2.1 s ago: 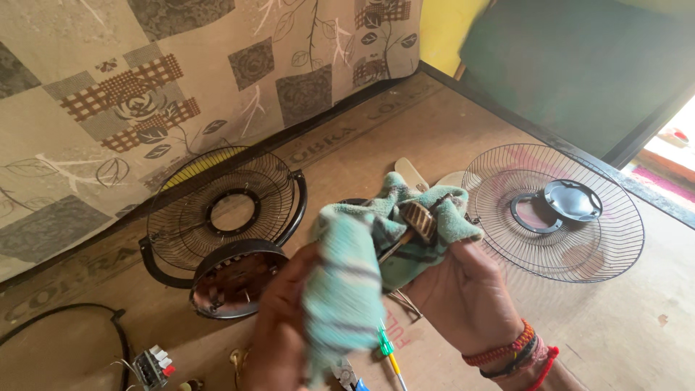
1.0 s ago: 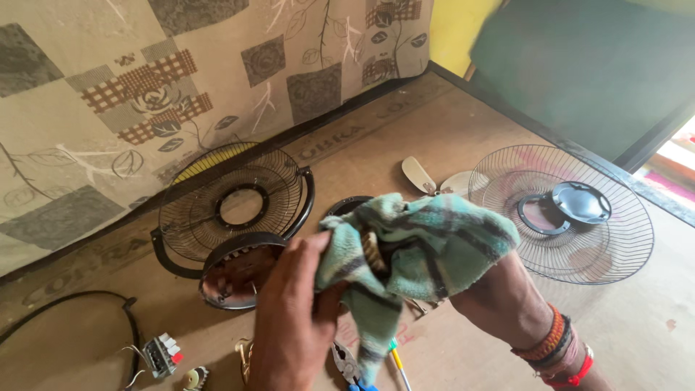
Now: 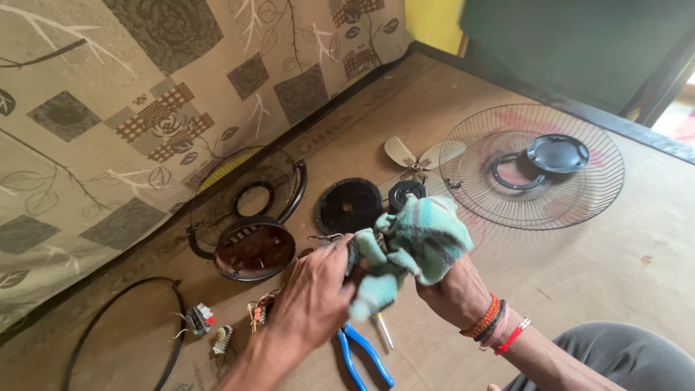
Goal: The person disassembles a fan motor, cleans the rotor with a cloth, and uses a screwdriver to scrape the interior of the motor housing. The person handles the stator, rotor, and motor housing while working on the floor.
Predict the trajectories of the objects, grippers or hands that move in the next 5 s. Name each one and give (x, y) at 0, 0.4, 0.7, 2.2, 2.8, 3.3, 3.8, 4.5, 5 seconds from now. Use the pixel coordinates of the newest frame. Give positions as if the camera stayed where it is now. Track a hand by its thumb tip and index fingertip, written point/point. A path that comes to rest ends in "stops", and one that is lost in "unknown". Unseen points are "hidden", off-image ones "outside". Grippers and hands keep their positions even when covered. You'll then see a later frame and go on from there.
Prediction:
teal striped cloth: (410, 248) (368, 251) (381, 245) (368, 274) (376, 264) (367, 283) (364, 279) (362, 275) (360, 282)
cylindrical metal rotor with shaft: (382, 241) (379, 242) hidden (359, 282) hidden hidden (352, 284) (354, 285) hidden
left hand: (357, 266)/(357, 245) (352, 244)/(349, 233) (358, 262)/(364, 260) (332, 285)/(336, 287) (339, 276)/(336, 270) (353, 268)/(345, 258) (326, 303)/(326, 306) (326, 301)/(328, 308) (340, 285)/(332, 276)
right hand: (416, 265)/(404, 239) (386, 242)/(392, 259) (396, 255)/(386, 241) (391, 297)/(379, 271) (398, 286)/(384, 258) (380, 300)/(368, 275) (388, 297)/(368, 273) (392, 295)/(368, 272) (375, 286)/(362, 272)

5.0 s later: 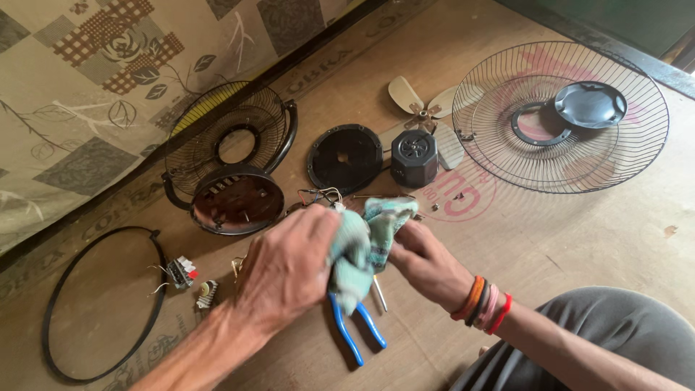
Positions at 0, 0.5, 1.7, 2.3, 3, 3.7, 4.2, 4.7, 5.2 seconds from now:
teal striped cloth: (364, 241) (366, 235) (373, 234) (361, 212) (404, 204) (400, 210) (391, 231) (399, 221) (396, 225)
cylindrical metal rotor with shaft: hidden hidden hidden (395, 181) (375, 205) (351, 203) (368, 215) (352, 206) (361, 211)
left hand: (341, 243)/(332, 233) (340, 265)/(336, 246) (348, 234)/(350, 222) (317, 221)/(320, 205) (363, 209)/(356, 216) (340, 224)/(348, 214) (345, 248)/(359, 212) (346, 224)/(351, 214) (351, 236)/(352, 211)
right hand: (381, 245)/(366, 230) (375, 246)/(369, 228) (389, 234)/(379, 232) (407, 194)/(394, 184) (405, 206)/(398, 186) (420, 172)/(384, 160) (391, 207)/(371, 189) (417, 185)/(384, 197) (409, 188)/(381, 194)

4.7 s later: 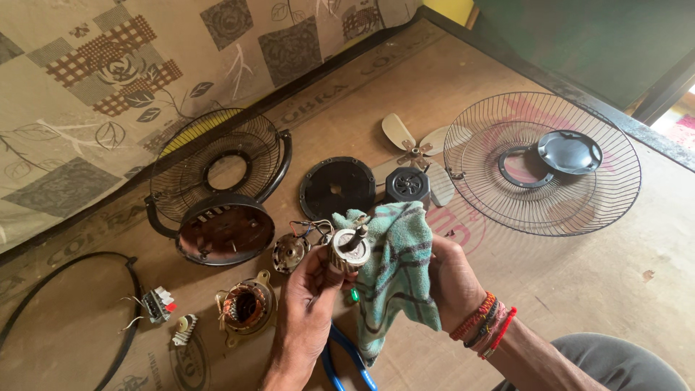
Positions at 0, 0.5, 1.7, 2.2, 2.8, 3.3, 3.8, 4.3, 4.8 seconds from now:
teal striped cloth: (396, 266) (393, 270) (385, 288) (384, 290) (389, 291) (389, 295) (385, 286) (388, 292) (387, 302)
cylindrical metal rotor with shaft: (350, 249) (358, 254) (356, 266) (356, 259) (360, 248) (359, 266) (357, 251) (361, 259) (362, 264)
left hand: (343, 267)/(348, 257) (348, 280)/(349, 253) (339, 280)/(345, 254) (333, 275)/(339, 256) (360, 261)/(356, 232) (338, 255)/(363, 254) (358, 263)/(355, 237) (350, 259)/(361, 237) (344, 254)/(366, 247)
right hand: (415, 230)/(382, 240) (408, 233)/(378, 237) (383, 261)/(365, 236) (384, 251)/(365, 242) (390, 247)/(375, 234) (384, 254)/(376, 244) (384, 247)/(370, 229) (387, 252)/(376, 232) (383, 254)/(367, 244)

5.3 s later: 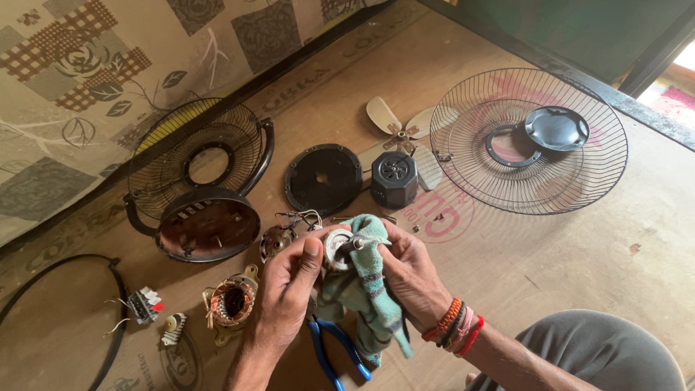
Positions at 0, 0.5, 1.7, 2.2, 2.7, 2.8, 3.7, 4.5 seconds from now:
teal striped cloth: (369, 288) (366, 277) (370, 277) (373, 259) (443, 241) (426, 244) stops
cylindrical metal rotor with shaft: (340, 249) (335, 240) (344, 238) (330, 243) (283, 286) (295, 289) stops
green screwdriver handle: (336, 284) (336, 284) (336, 284) (336, 284) (336, 284) (336, 284) (350, 261) (352, 319)
screwdriver shaft with yellow sleeve: (356, 306) (356, 306) (356, 306) (356, 306) (356, 306) (356, 306) (321, 288) (316, 309)
left hand: (315, 241)/(345, 233) (310, 236)/(339, 223) (336, 249)/(335, 218) (345, 267)/(324, 223) (299, 303)/(276, 270) (310, 307)/(287, 276) (314, 308)/(296, 277) (311, 307)/(290, 274)
right hand: (368, 240)/(352, 229) (375, 230)/(356, 230) (381, 228)/(359, 225) (381, 224)/(367, 207) (381, 270)/(384, 246) (362, 294)/(374, 282) (317, 298)/(328, 282) (310, 307)/(311, 290)

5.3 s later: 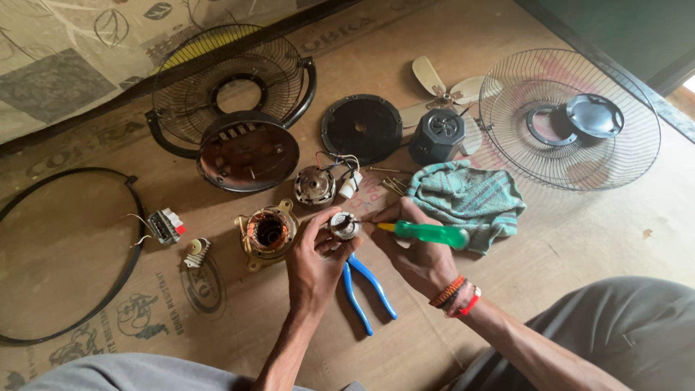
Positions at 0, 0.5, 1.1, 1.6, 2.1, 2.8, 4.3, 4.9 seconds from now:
green screwdriver handle: (431, 234) (367, 209) (371, 226) (387, 234) (399, 230) (383, 233) (390, 256) (390, 256)
screwdriver shaft with yellow sleeve: (382, 226) (396, 226) hidden hidden hidden hidden (380, 186) (411, 216)
right hand: (371, 233)/(377, 220) (398, 242)/(392, 227) (392, 234)/(395, 228) (415, 235)/(421, 220) (436, 245)/(413, 243) (420, 240)/(391, 228) (375, 224)/(369, 225) (376, 224)/(372, 218)

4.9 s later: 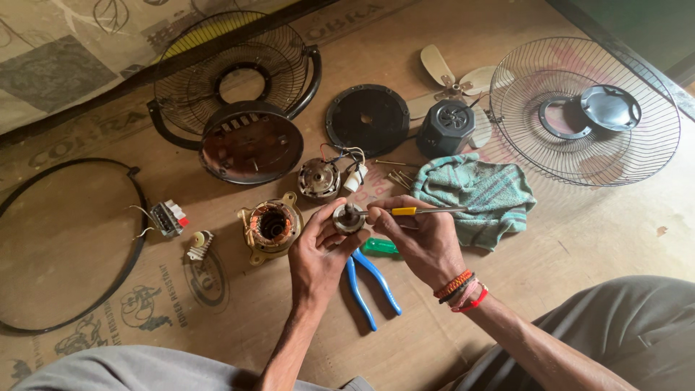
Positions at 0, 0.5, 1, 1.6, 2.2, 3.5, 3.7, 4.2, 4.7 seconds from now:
cylindrical metal rotor with shaft: (349, 218) (351, 221) (352, 224) (379, 210) (405, 203) (400, 205) (388, 212) (383, 224) (406, 236)
screwdriver shaft with yellow sleeve: (414, 211) (417, 220) (414, 244) (464, 243) (493, 229) (523, 280) (515, 282) (545, 296) (573, 321)
left hand: (366, 235)/(344, 200) (371, 238)/(346, 204) (372, 241)/(346, 209) (400, 233)/(375, 186) (426, 230)/(394, 179) (363, 201)/(397, 180) (348, 199)/(390, 184) (331, 214)/(391, 202) (358, 210)/(419, 210)
right hand: (378, 218)/(374, 212) (380, 223)/(376, 217) (380, 235)/(380, 222) (416, 222)/(417, 212) (443, 212)/(440, 203) (447, 234)/(449, 218) (437, 235)/(435, 220) (439, 251)/(439, 229) (480, 271)/(477, 254)

